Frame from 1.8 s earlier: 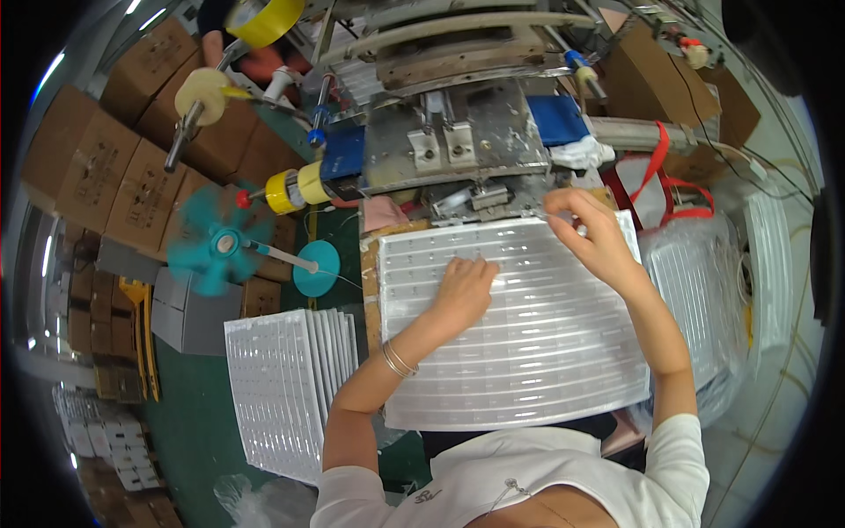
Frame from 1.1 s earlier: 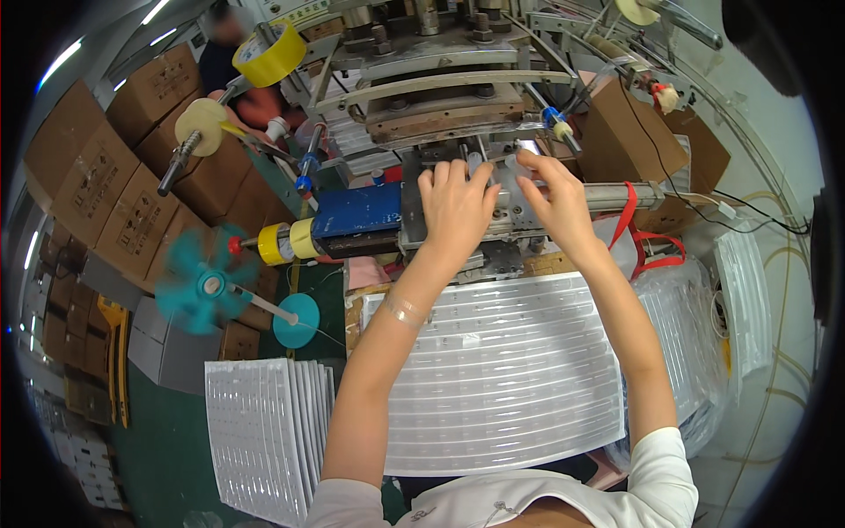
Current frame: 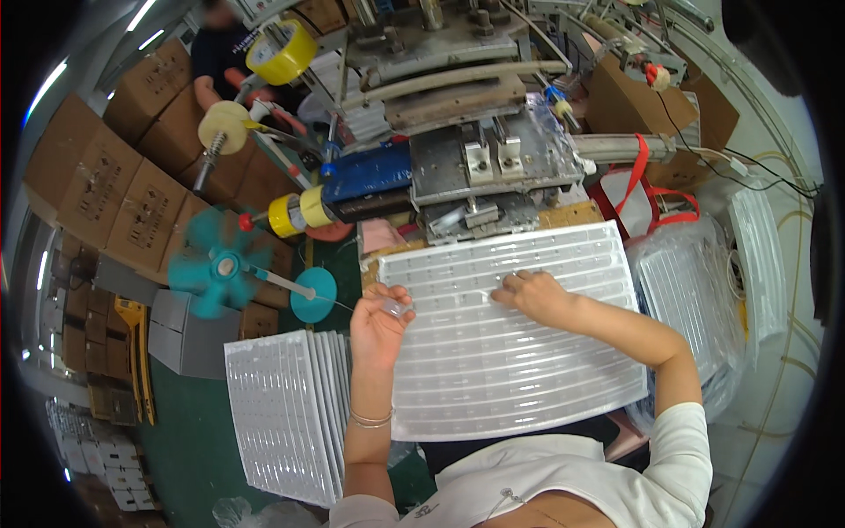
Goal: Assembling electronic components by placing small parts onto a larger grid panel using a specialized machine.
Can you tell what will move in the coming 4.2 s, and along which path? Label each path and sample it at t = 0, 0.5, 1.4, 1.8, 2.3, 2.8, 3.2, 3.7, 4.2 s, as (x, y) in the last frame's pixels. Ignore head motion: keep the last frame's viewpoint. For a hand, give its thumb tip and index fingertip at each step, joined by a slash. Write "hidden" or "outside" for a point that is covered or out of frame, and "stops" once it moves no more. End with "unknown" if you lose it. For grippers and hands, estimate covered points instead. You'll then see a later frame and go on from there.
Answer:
small clear plastic tube: (393, 308) (428, 286) hidden hidden hidden hidden hidden hidden hidden
small clear plastic tube: (487, 131) (487, 131) (443, 238) (490, 288) (466, 286) (502, 287) hidden hidden hidden
small clear plastic tube: (499, 296) (546, 213) (487, 119) (488, 120) (488, 120) (488, 120) (488, 120) (465, 115) (449, 255)
small clear plastic tube: hidden hidden hidden hidden (521, 290) (564, 246) (566, 217) (540, 140) (486, 117)
left hand: (375, 301)/(381, 291) (428, 294)/(435, 276) (444, 253)/(437, 226) (482, 306)/(486, 297) (464, 297)/(462, 279) (497, 301)/(500, 290) (476, 285)/(478, 267) (482, 136)/(469, 113) (450, 272)/(442, 251)
right hand: (519, 298)/(500, 293) (542, 226)/(539, 214) (486, 119)/(486, 106) (531, 286)/(516, 279) (539, 295)/(521, 292) (561, 257)/(556, 242) (569, 230)/(560, 213) (535, 148)/(533, 127) (497, 137)/(499, 104)

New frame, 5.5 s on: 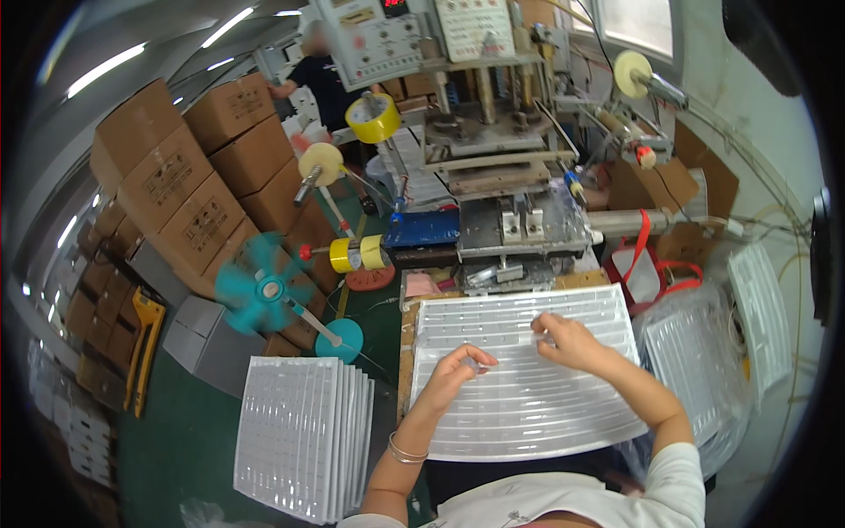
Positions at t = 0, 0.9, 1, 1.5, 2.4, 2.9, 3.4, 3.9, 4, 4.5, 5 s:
small clear plastic tube: (520, 203) (520, 203) (497, 194) (515, 301) (533, 328) hidden hidden hidden hidden hidden hidden
small clear plastic tube: (543, 337) (565, 224) (565, 201) (499, 186) (501, 189) (501, 189) (514, 205) (564, 292) (566, 303) (558, 314) (570, 320)
small clear plastic tube: hidden hidden hidden hidden (581, 332) (572, 262) (514, 200) stops
small clear plastic tube: hidden hidden hidden hidden hidden hidden hidden hidden hidden (593, 332) (605, 279)
left hand: (473, 372)/(486, 362) (503, 252)/(498, 230) (521, 211)/(508, 192) (523, 311)/(522, 294) (535, 341)/(536, 324) (501, 283)/(495, 263) (509, 248)/(505, 234) (550, 333)/(550, 320) (552, 344)/(557, 331) (538, 348)/(544, 334) (553, 352)/(558, 335)
right hand: (543, 343)/(538, 331) (572, 258)/(568, 242) (567, 231)/(564, 215) (523, 204)/(522, 186) (591, 337)/(580, 333) (576, 269)/(576, 259) (520, 208)/(519, 194) (550, 217)/(552, 200) (570, 229)/(570, 217) (601, 343)/(594, 334) (598, 286)/(599, 278)

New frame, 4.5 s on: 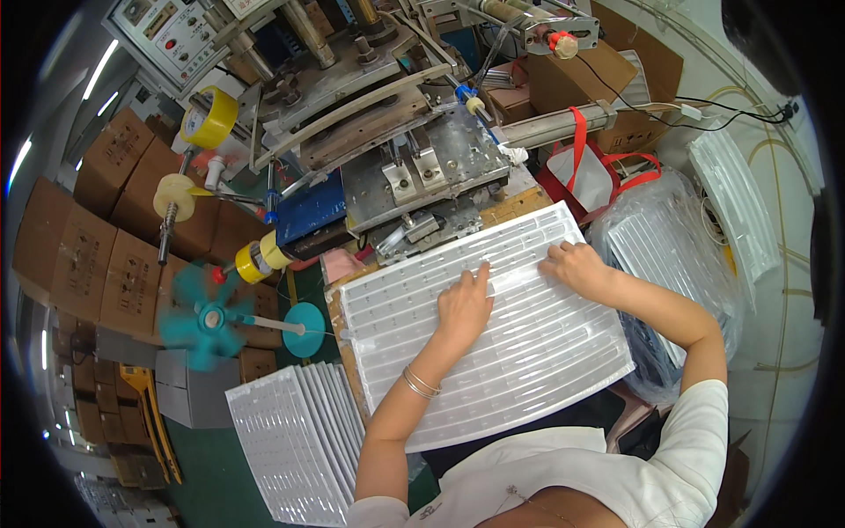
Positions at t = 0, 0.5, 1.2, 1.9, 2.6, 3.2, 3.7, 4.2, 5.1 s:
small clear plastic tube: (487, 279) (506, 281) hidden hidden hidden hidden hidden hidden hidden
small clear plastic tube: (401, 145) (401, 145) (390, 191) (438, 331) (399, 308) hidden hidden hidden hidden
small clear plastic tube: (545, 265) (543, 210) (405, 147) (399, 136) (399, 136) (375, 147) (459, 284) (539, 258) hidden
small clear plastic tube: hidden hidden hidden (547, 234) (508, 208) (448, 143) (397, 134) stops
left hand: (486, 300)/(488, 282) (505, 299)/(505, 278) (399, 202)/(386, 181) (431, 331)/(433, 316) (406, 312)/(413, 300) (397, 162)/(386, 152) (467, 291)/(463, 270) (525, 279)/(531, 264) (341, 329)/(323, 310)
right hand: (559, 273)/(547, 265) (536, 219)/(535, 208) (413, 155)/(411, 138) (560, 232)/(549, 229) (512, 216)/(510, 203) (446, 157)/(445, 137) (427, 149)/(424, 125) (621, 185)/(613, 174) (616, 252)/(608, 245)

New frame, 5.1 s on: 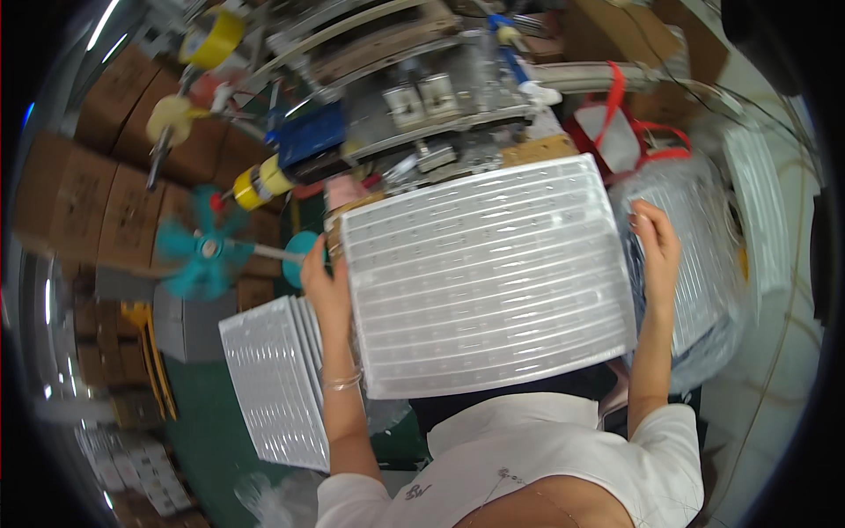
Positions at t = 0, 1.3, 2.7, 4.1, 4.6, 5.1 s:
small clear plastic tube: (419, 54) (419, 54) (419, 54) (271, 243) (218, 324) (170, 427)
small clear plastic tube: hidden hidden hidden (407, 58) (391, 64) (375, 70)
left hand: (339, 259)/(321, 238) (363, 267)/(367, 254) (362, 317)/(361, 317) (270, 222)/(287, 209) (223, 465)/(217, 456) (203, 448)/(206, 407)
right hand: (641, 219)/(633, 209) (574, 247)/(570, 238) (617, 194)/(613, 191) (440, 66)/(434, 46) (483, 183)/(481, 165) (400, 278)/(374, 271)

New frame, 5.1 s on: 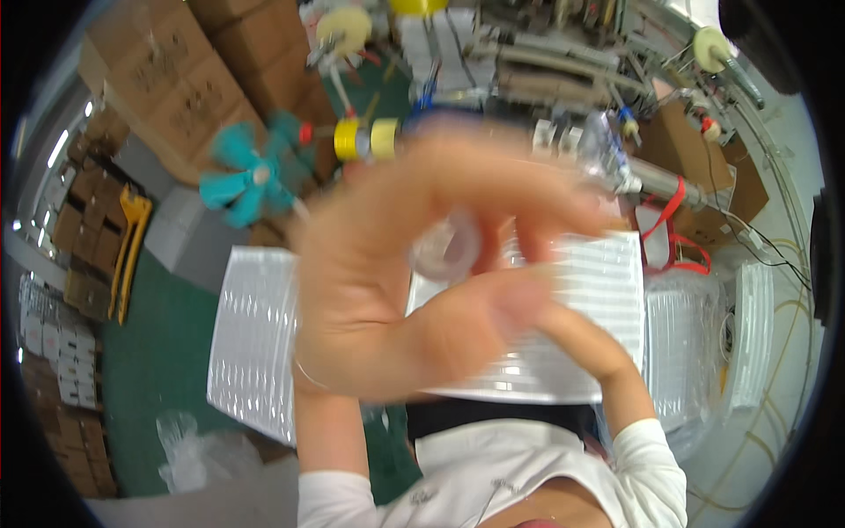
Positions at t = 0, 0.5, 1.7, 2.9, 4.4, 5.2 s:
small clear plastic tube: (543, 103) (530, 101) (434, 266) hidden hidden hidden
small clear plastic tube: hidden (548, 214) (570, 94) (570, 94) (488, 253) hidden
small clear plastic tube: hidden hidden (505, 236) (601, 176) (557, 118) (545, 109)
small clear plastic tube: hidden hidden hidden hidden (557, 218) (626, 113)
left hand: (497, 289)/(529, 240) (497, 193)/(504, 167) (432, 277)/(433, 259) (523, 187)/(523, 155) (459, 264)/(464, 260) (554, 132)/(549, 115)
right hand: (463, 279)/(445, 263) (524, 235)/(531, 218) (514, 250)/(503, 231) (605, 189)/(606, 173) (524, 235)/(526, 219) (587, 148)/(594, 134)

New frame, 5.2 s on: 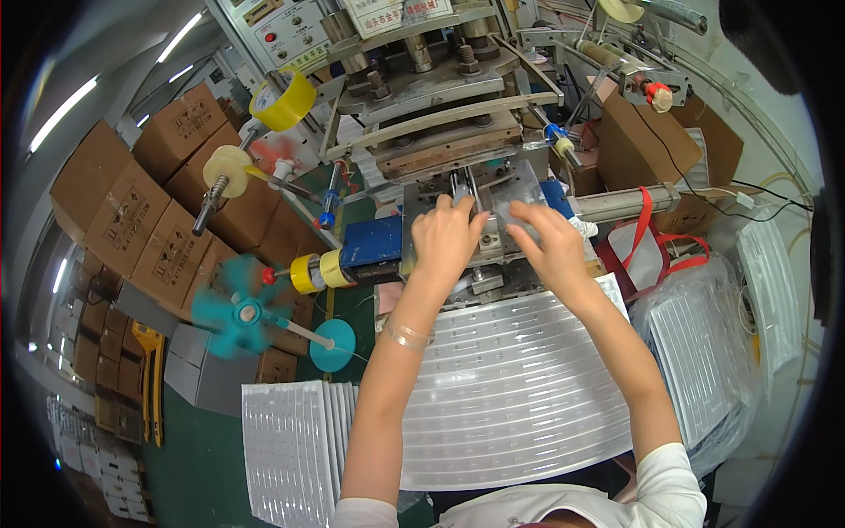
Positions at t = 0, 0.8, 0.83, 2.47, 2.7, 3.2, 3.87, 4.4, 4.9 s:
small clear plastic tube: (463, 195) (451, 372) (452, 372) hidden hidden hidden hidden hidden hidden
small clear plastic tube: (507, 213) (481, 213) (481, 213) (481, 213) (474, 193) (461, 307) (439, 400) (471, 372) (451, 370)
small clear plastic tube: hidden (477, 374) (478, 375) (535, 289) (529, 217) (490, 185) (491, 194) stops
left hand: (479, 218)/(468, 202) (446, 381)/(449, 366) (446, 382)/(449, 368) (446, 290)/(443, 269) (478, 209)/(468, 192) (459, 329)/(451, 311) (427, 374)/(432, 363) (464, 379)/(467, 367) (440, 376)/(445, 368)
right hand: (513, 228)/(515, 209) (489, 376)/(475, 369) (491, 375)/(477, 369) (525, 305)/(520, 287) (528, 237)/(525, 217) (488, 205)/(493, 190) (513, 373)/(503, 367) (515, 376)/(504, 370) (500, 377)/(494, 361)

